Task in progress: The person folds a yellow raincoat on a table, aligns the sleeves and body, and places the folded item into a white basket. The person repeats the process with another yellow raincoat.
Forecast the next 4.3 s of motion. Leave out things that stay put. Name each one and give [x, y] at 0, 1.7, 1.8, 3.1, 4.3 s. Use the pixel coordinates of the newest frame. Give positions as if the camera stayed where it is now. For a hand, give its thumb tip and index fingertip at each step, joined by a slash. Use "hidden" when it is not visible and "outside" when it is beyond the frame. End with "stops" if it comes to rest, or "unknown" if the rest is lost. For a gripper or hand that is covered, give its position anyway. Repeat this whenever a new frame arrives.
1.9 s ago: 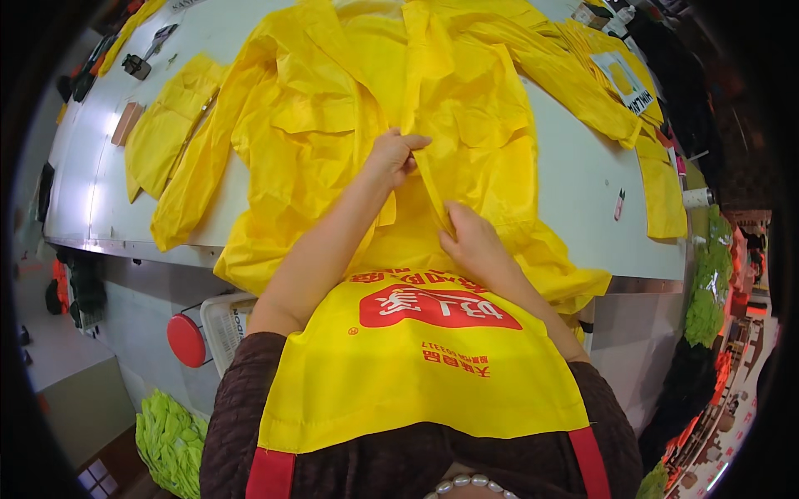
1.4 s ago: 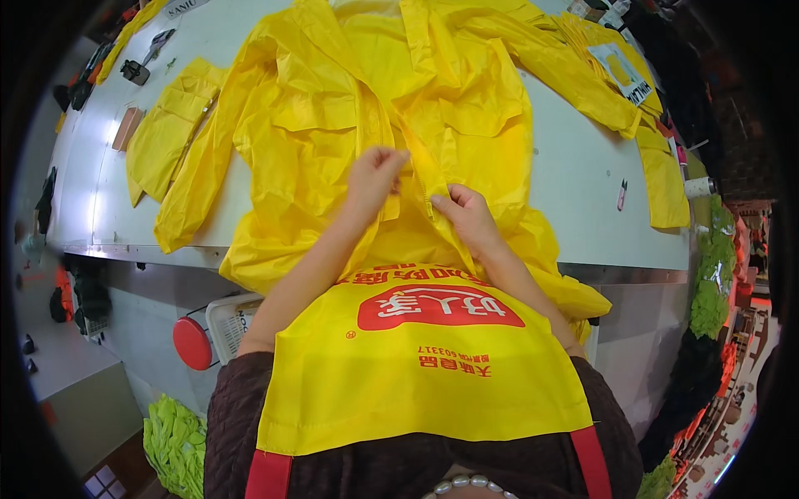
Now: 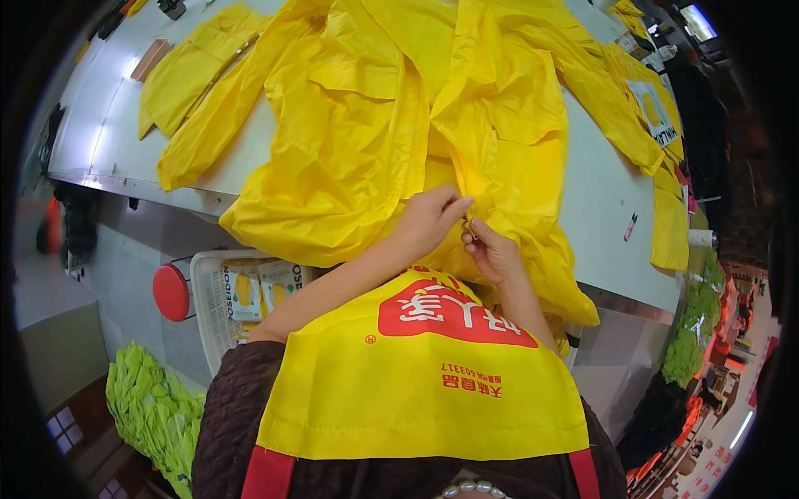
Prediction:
yellow raincoat: [418, 125] [422, 115] [423, 117] [435, 138] [439, 125]
left hand: [467, 211]/[456, 206] [425, 170]/[433, 175] [427, 172]/[435, 176] [440, 183]/[447, 187] [432, 220]/[433, 224]
right hand: [477, 214]/[465, 219] [440, 172]/[425, 168] [440, 175]/[425, 171] [460, 196]/[458, 195] [443, 170]/[449, 169]

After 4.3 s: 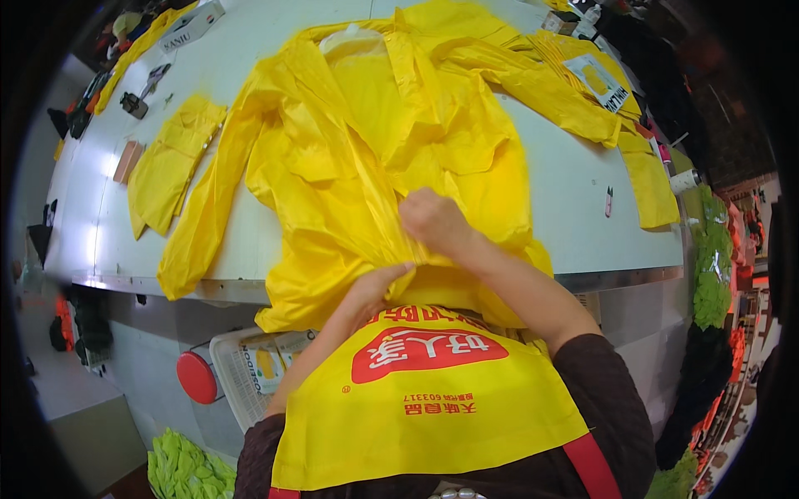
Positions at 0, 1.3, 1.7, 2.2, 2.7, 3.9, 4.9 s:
yellow raincoat: [393, 175] [333, 157] [387, 184] [386, 189] [382, 174] [407, 201] [372, 190]
left hand: [411, 263]/[415, 265] [284, 202]/[266, 197] [268, 173]/[263, 168] [263, 220]/[261, 216] [250, 218]/[244, 216] [270, 223]/[269, 225] [266, 232]/[264, 217]
right hand: [408, 215]/[413, 212] [598, 227]/[598, 224] [569, 298]/[567, 295] [579, 148]/[584, 148] [504, 108]/[506, 102] [542, 195]/[544, 173] [372, 206]/[376, 200]

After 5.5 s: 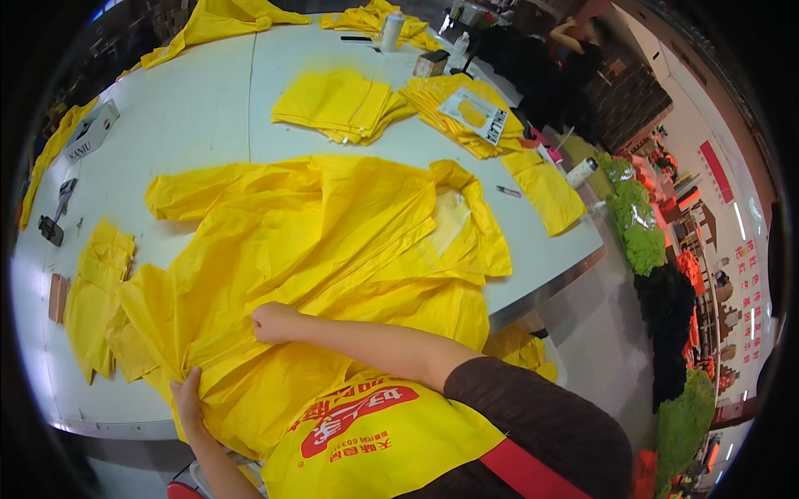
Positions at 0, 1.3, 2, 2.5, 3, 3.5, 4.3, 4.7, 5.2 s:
yellow raincoat: [318, 281] [315, 267] [323, 251] [317, 249] [284, 294] [283, 302] [277, 297] [298, 311] [304, 285]
left hand: [195, 370]/[184, 356] [386, 257]/[383, 253] [383, 255]/[384, 254] [387, 257]/[378, 251] [278, 332]/[274, 330] [261, 326]/[259, 326] [263, 321]/[255, 320] [238, 363]/[236, 353] [254, 354]/[253, 353]
right hand: [266, 329]/[266, 328] [444, 220]/[443, 220] [441, 226]/[442, 222] [443, 218]/[443, 217] [326, 290]/[318, 281] [331, 281]/[331, 278] [328, 278]/[331, 274] [382, 255]/[387, 254] [252, 327]/[250, 322]

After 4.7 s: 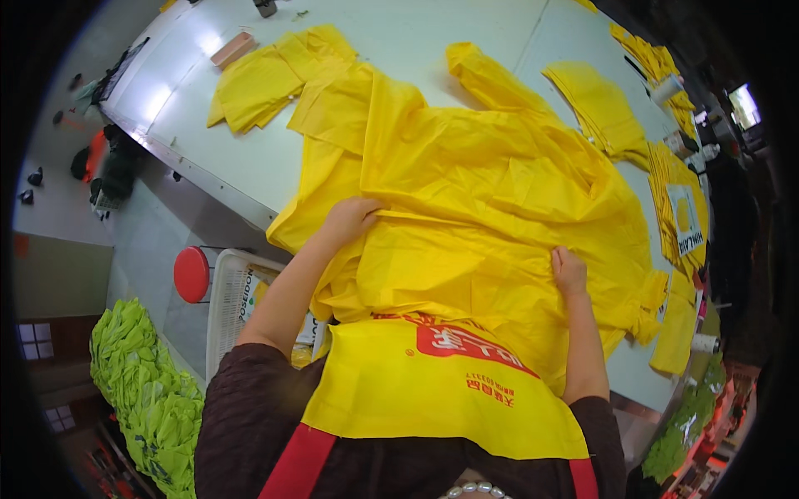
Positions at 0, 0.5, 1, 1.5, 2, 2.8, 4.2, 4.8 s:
yellow raincoat: [462, 225] [487, 212] [487, 191] [495, 204] [486, 206] [489, 219] [290, 300] [241, 382]
left hand: [376, 214]/[381, 205] [396, 220]/[396, 218] [404, 216]/[408, 208] [405, 209]/[402, 204] [404, 213]/[405, 212] [426, 227]/[425, 209] [188, 356]/[164, 325] [128, 364]/[110, 357]
right hand: [554, 250]/[557, 254] [414, 200]/[415, 195] [411, 207]/[412, 204] [416, 205]/[414, 204] [409, 218]/[419, 217] [601, 327]/[619, 341] [424, 325]/[405, 304] [230, 451]/[197, 418]

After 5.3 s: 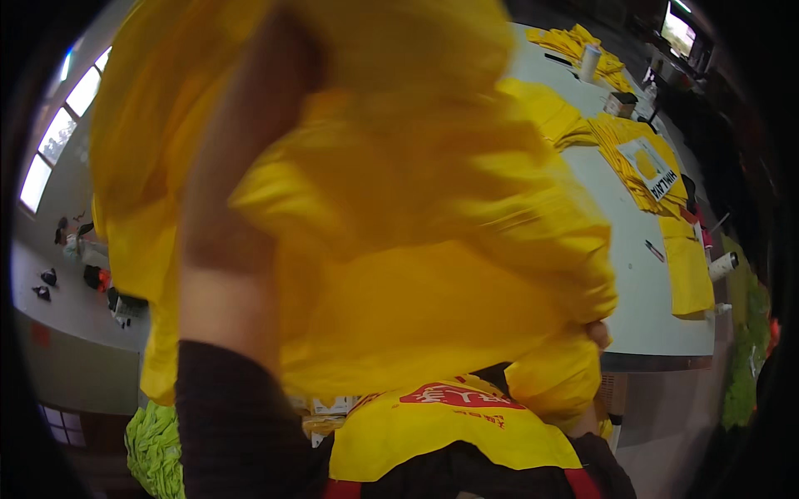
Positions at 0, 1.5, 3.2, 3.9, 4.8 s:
yellow raincoat: [375, 212] [394, 167] [419, 200] [407, 108] [452, 179]
left hand: outside [213, 180]/[214, 187] [310, 136]/[306, 132] [163, 114]/[168, 112] [338, 139]/[334, 131]
right hand: [583, 325]/[558, 282] [685, 321]/[676, 319] [569, 164]/[575, 154] [706, 154]/[699, 148] [573, 177]/[583, 160]

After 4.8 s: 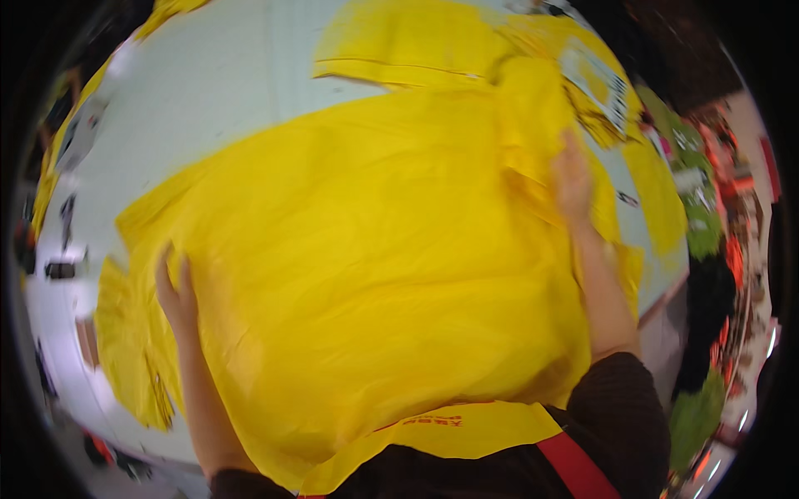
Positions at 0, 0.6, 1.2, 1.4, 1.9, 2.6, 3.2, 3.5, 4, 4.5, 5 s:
yellow raincoat: [381, 268] [449, 263] [436, 274] [432, 259] [440, 251] [467, 323] [433, 302] [403, 302] [450, 307] [402, 323] [373, 342]
left hand: [180, 260]/[168, 246] [269, 329]/[236, 310] [266, 391]/[234, 383] unknown
right hand: [552, 166]/[562, 136] [588, 221]/[605, 206] [574, 282]/[596, 268] [580, 293]/[599, 278] [561, 357]/[540, 346] [551, 366]/[560, 358] [542, 343]/[545, 332] [618, 263]/[625, 248] [616, 225]/[618, 226] [531, 362]/[521, 354] [543, 350]/[525, 346]

